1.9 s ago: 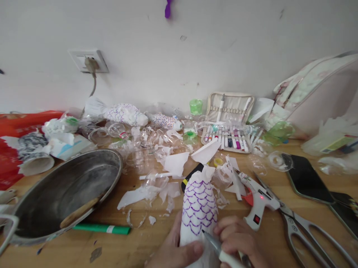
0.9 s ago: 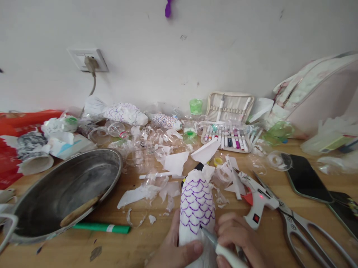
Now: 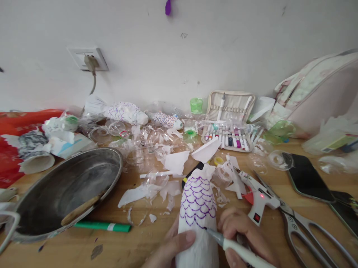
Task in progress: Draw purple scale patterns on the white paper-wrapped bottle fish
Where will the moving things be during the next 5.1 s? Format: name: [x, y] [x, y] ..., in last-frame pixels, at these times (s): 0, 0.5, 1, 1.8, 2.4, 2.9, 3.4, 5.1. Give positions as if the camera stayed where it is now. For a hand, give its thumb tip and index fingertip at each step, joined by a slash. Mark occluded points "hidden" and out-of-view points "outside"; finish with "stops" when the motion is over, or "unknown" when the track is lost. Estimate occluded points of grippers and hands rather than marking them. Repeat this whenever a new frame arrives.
white marker with purple tip: [246, 255] [277, 251] [283, 234] [284, 238] [261, 252] [245, 252] [248, 252] [235, 261]
left hand: [193, 232]/[201, 207] [195, 237]/[210, 213] [193, 243]/[210, 214] [192, 240]/[210, 214] [189, 224]/[206, 207] [201, 247]/[206, 210] [194, 236]/[203, 205] unknown
right hand: [227, 242]/[227, 243] [232, 232]/[230, 237] [236, 221]/[234, 228] [240, 217]/[236, 223] [232, 231]/[229, 232] [222, 237]/[223, 237] [224, 235]/[224, 236] [225, 261]/[224, 252]

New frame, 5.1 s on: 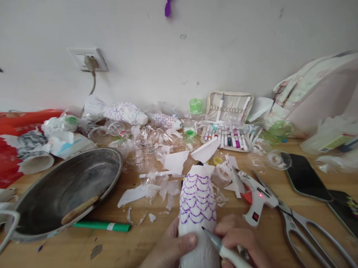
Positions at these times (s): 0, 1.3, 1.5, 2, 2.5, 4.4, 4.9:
white marker with purple tip: [233, 258] [267, 252] [277, 244] [278, 233] [260, 254] [243, 255] [279, 255]
right hand: [223, 258]/[223, 250] [224, 232]/[224, 236] [230, 225]/[228, 231] [233, 217]/[229, 224] [239, 235]/[234, 233] [228, 243]/[225, 244] [230, 236]/[230, 241]

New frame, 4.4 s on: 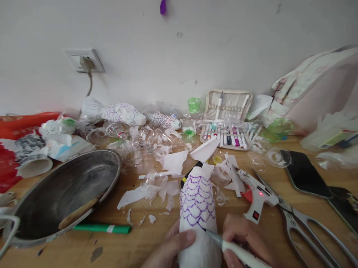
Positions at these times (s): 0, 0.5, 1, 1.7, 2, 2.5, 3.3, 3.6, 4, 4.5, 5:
white marker with purple tip: [243, 255] [279, 255] [281, 236] [284, 239] [254, 254] [240, 255] [246, 253] [262, 250] [276, 231] [272, 250] [241, 254]
left hand: [194, 231]/[203, 215] [194, 235]/[209, 224] [191, 235]/[208, 220] [188, 228]/[209, 222] [187, 215]/[210, 217] [197, 234]/[209, 215] [195, 236]/[209, 217] [193, 235]/[210, 222] [192, 234]/[212, 226] [187, 225]/[211, 228] [195, 232]/[209, 219]
right hand: [227, 244]/[225, 245] [229, 236]/[230, 241] [235, 224]/[233, 231] [242, 221]/[236, 225] [235, 239]/[227, 236] [222, 248]/[223, 244] [222, 239]/[222, 241] [224, 232]/[224, 236] [225, 218]/[227, 226] [231, 227]/[229, 230] [220, 244]/[220, 240]

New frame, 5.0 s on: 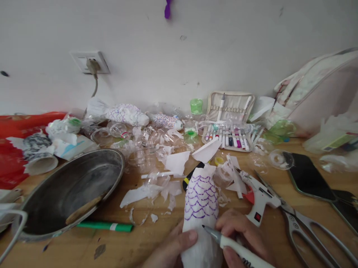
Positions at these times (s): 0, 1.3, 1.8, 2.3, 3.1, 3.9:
white marker with purple tip: [243, 253] [259, 251] [276, 238] [285, 232] [229, 262] [235, 252]
left hand: [197, 231]/[211, 220] [192, 226]/[205, 223] [193, 230]/[209, 227] unknown
right hand: [223, 243]/[222, 239] [225, 230]/[227, 234] [229, 223]/[229, 231] [242, 216]/[236, 224] outside/[221, 256] [221, 240]/[220, 241]

